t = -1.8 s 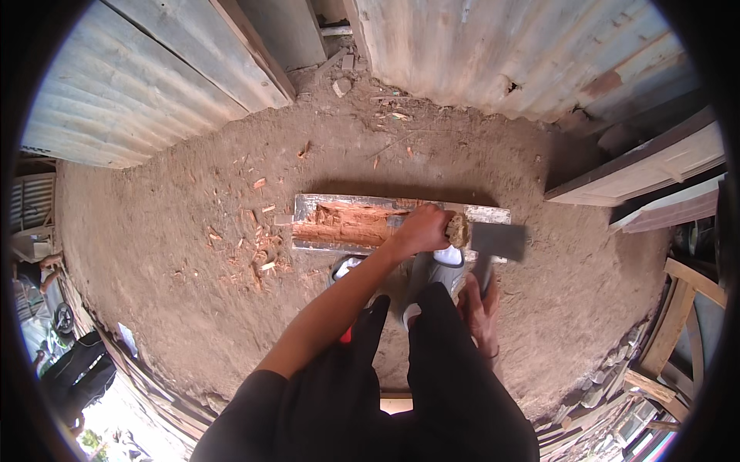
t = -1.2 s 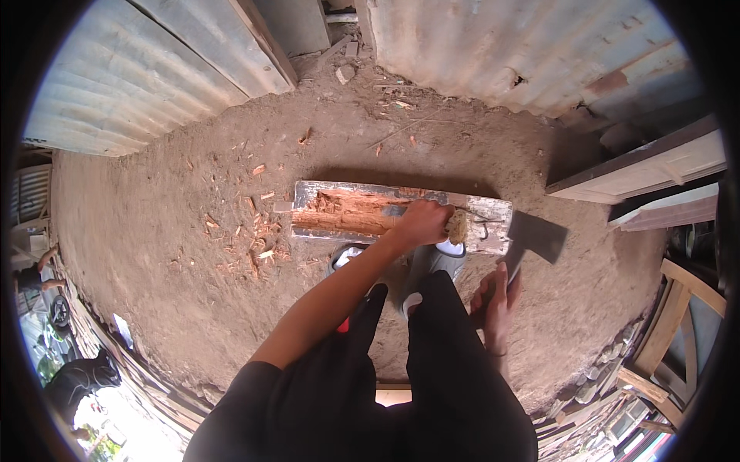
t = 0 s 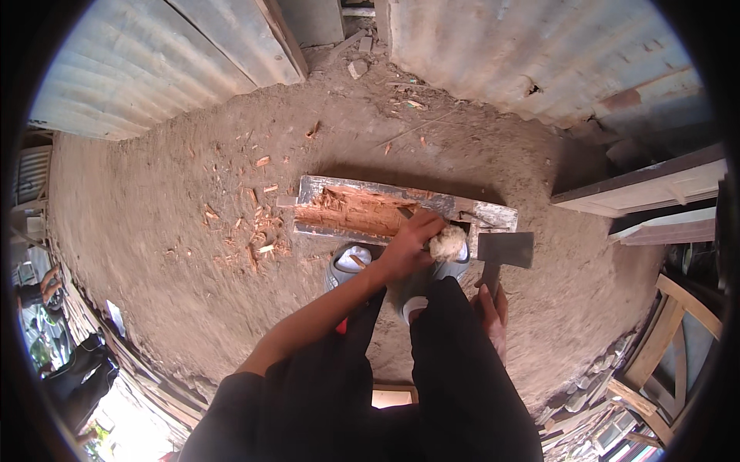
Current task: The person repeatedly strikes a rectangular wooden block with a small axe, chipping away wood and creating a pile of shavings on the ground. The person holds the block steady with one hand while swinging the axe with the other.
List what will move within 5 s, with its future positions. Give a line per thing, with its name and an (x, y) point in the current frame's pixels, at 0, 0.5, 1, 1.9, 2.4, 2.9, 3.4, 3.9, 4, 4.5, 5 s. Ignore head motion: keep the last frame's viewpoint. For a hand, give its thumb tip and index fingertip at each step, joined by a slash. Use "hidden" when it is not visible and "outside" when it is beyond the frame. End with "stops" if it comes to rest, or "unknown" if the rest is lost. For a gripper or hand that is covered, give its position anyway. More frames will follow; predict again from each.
small steel axe with dark handle: (497, 262) (499, 262) (495, 260) (538, 110) (460, 89) (420, 104) (429, 138) (429, 149) (418, 174) (414, 180) (455, 166)
chisel with frayed wooden handle: (434, 232) (410, 231) (335, 182) (382, 164) (382, 171) (375, 177) (363, 181) (379, 177) (381, 178) (385, 183) (367, 182)
left hand: (435, 255)/(449, 223) (430, 244)/(426, 224) (360, 160)/(355, 167) (402, 157)/(399, 150) (401, 166)/(396, 159) (392, 173)/(385, 159) (386, 168)/(382, 170) (403, 172)/(400, 164) (409, 174)/(407, 165) (409, 180)/(409, 171) (390, 172)/(387, 171)
right hand: (485, 284)/(479, 285) (491, 284)/(483, 283) (484, 283)/(477, 282) (496, 181)/(510, 160) (419, 154)/(444, 136) (413, 173)/(436, 158) (425, 202)/(445, 196) (420, 209)/(440, 179) (415, 217)/(433, 187) (425, 225)/(441, 196) (452, 216)/(464, 215)

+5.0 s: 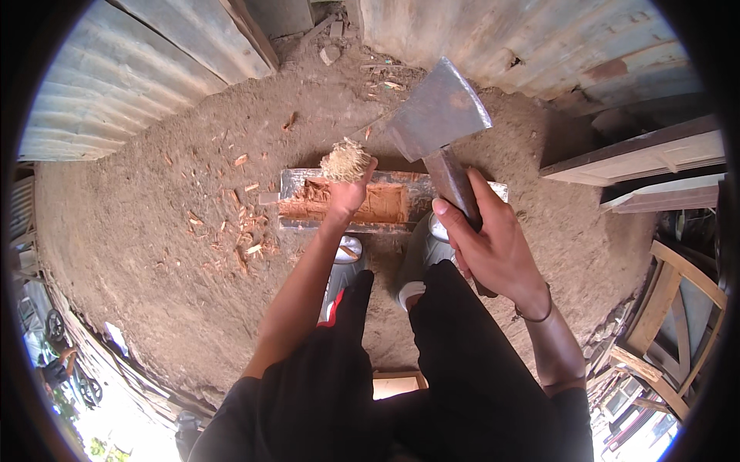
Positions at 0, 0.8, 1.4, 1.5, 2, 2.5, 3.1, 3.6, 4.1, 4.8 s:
small steel axe with dark handle: (439, 150) (431, 155) (443, 126) (409, 166) (444, 155) (442, 166) (402, 165) (405, 168) (401, 178) (490, 192)
chisel with frayed wooden handle: (348, 172) (355, 169) (370, 174) (368, 175) (350, 170) (354, 170) (366, 182) (364, 174) (355, 170) (433, 208)
left hand: (371, 160)/(368, 159) (380, 164)/(378, 156) (387, 171)/(390, 162) (388, 170)/(391, 160) (375, 159)/(371, 159) (380, 164)/(373, 158) (388, 175)/(389, 165) (393, 166)/(394, 158) (382, 165)/(383, 152) (438, 224)/(447, 206)
right hand: (441, 203)/(453, 201) (436, 215)/(450, 192) (423, 197)/(443, 160) (417, 212)/(431, 177) (446, 213)/(455, 197) (446, 227)/(453, 210) (413, 216)/(426, 185) (422, 218)/(435, 183) (412, 219)/(426, 187) (479, 234)/(474, 223)

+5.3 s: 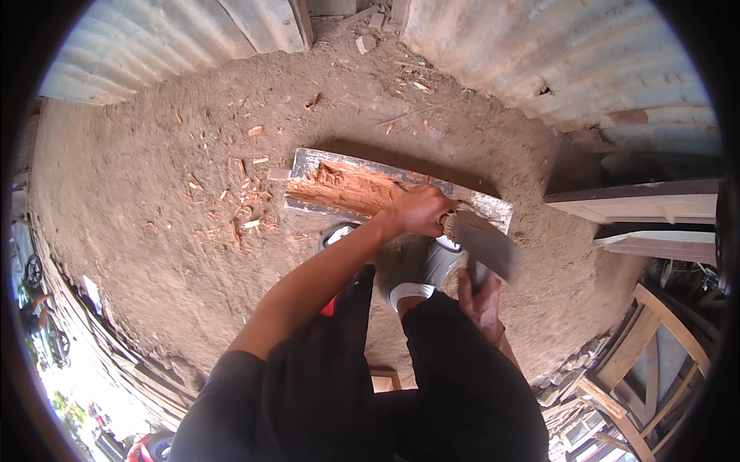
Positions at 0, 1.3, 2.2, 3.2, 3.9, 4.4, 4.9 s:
small steel axe with dark handle: (482, 258) (523, 241) (524, 251) (537, 256) (529, 265) (473, 254) (517, 254)
chisel with frayed wooden handle: (434, 214) (432, 221) (425, 214) (432, 198) (430, 210) (421, 191) (418, 217)
left hand: (437, 227)/(444, 215) (440, 242)/(439, 229) (436, 229)/(435, 214) (437, 211)/(441, 195) (431, 221)/(434, 207) (426, 204)/(426, 190) (435, 240)/(429, 222)
right hand: (465, 272)/(478, 255) (500, 260)/(494, 252) (510, 270)/(499, 261) (508, 274)/(505, 254) (481, 272)/(484, 265) (463, 270)/(469, 254) (485, 275)/(496, 254)

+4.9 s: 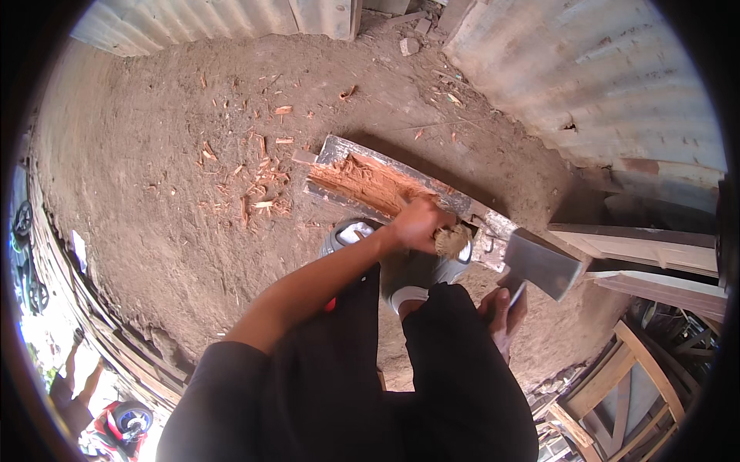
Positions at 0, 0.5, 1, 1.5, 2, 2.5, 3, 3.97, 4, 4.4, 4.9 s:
small steel axe with dark handle: (526, 277) (514, 273) (504, 276) (508, 247) (487, 183) (496, 215) (495, 237) (505, 243) (505, 255) (490, 254) (519, 267)
chisel with frayed wooden handle: (436, 226) (360, 177) (373, 169) (384, 168) (405, 182) (357, 157) (362, 168) (429, 201) (433, 200) (441, 208) (441, 228)
left hand: (449, 251)/(446, 233) (382, 179)/(385, 164) (391, 165)/(394, 157) (405, 166)/(405, 160) (415, 199)/(407, 165) (378, 153)/(382, 161) (383, 165)/(385, 162) (439, 212)/(438, 183) (449, 219)/(448, 188) (448, 218)/(452, 203) (445, 250)/(448, 236)
right hand: (494, 292)/(505, 274) (501, 286)/(488, 279) (492, 291)/(485, 279) (489, 270)/(497, 244) (469, 219)/(492, 193) (482, 251)/(482, 237) (488, 271)/(479, 265) (481, 262)/(504, 233) (481, 267)/(505, 240) (484, 276)/(490, 266) (498, 282)/(494, 272)

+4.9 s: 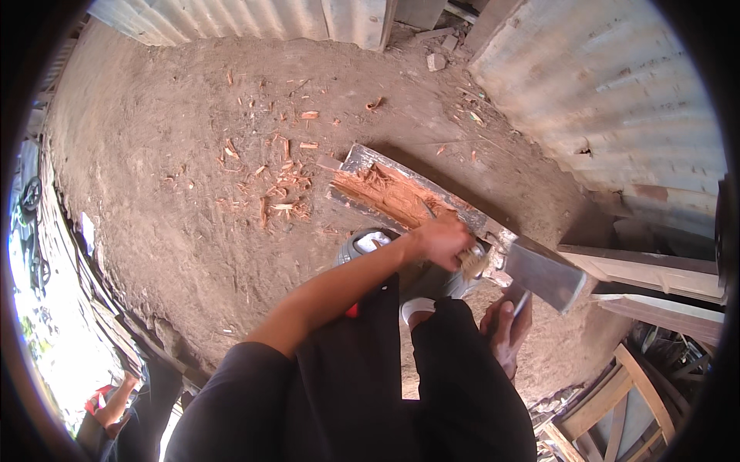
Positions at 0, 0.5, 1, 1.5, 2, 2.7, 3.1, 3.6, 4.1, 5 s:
small steel axe with dark handle: (530, 284) (527, 299) (509, 287) (506, 285) (540, 265) (541, 278) (538, 280) (490, 314) (512, 318) (491, 311)
chisel with frayed wooden handle: (456, 243) (458, 245) (396, 185) (398, 184) (415, 184) (472, 245) (466, 242) (464, 240) (460, 238) (439, 246)
left hand: (459, 264)/(462, 251) (452, 263)/(461, 255) (420, 183)/(423, 181) (420, 182)/(427, 174) (431, 188)/(439, 175) (477, 259)/(483, 247) (464, 256)/(471, 244) (461, 255)/(471, 243) (457, 249)/(468, 243) (444, 261)/(449, 255)
right hand: (509, 298)/(505, 288) (512, 311)/(502, 304) (495, 305)/(490, 299) (493, 303)/(489, 295) (516, 283)/(532, 257) (515, 293)/(517, 274) (518, 293)/(514, 284) (474, 308)/(484, 303) (486, 308)/(491, 309) (473, 316)/(481, 309)

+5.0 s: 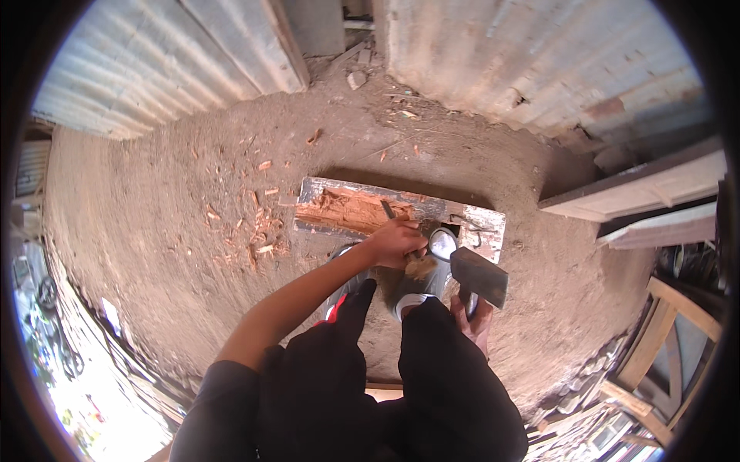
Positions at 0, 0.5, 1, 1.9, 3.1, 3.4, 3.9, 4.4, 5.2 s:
small steel axe with dark handle: (474, 288) (458, 282) (479, 274) (433, 227) (487, 262) (489, 267) (503, 273) (504, 274) (510, 270)
chisel with frayed wooden handle: (407, 243) (345, 203) (357, 206) (382, 208) (427, 237) (391, 225) (432, 238) (425, 242) (427, 232)
left hand: (417, 255)/(418, 248) (366, 206)/(361, 212) (379, 205)/(373, 206) (401, 221)/(402, 207) (432, 240)/(444, 223) (409, 240)/(416, 217) (448, 250)/(454, 232) (438, 253)/(445, 235) (444, 242)/(446, 223)
right hand: (456, 297)/(465, 289) (447, 296)/(457, 274) (462, 286)/(475, 262) (432, 254)/(442, 247) (472, 276)/(468, 292) (475, 280)/(471, 298) (492, 286)/(482, 294) (488, 284)/(483, 299) (494, 277)/(481, 295)

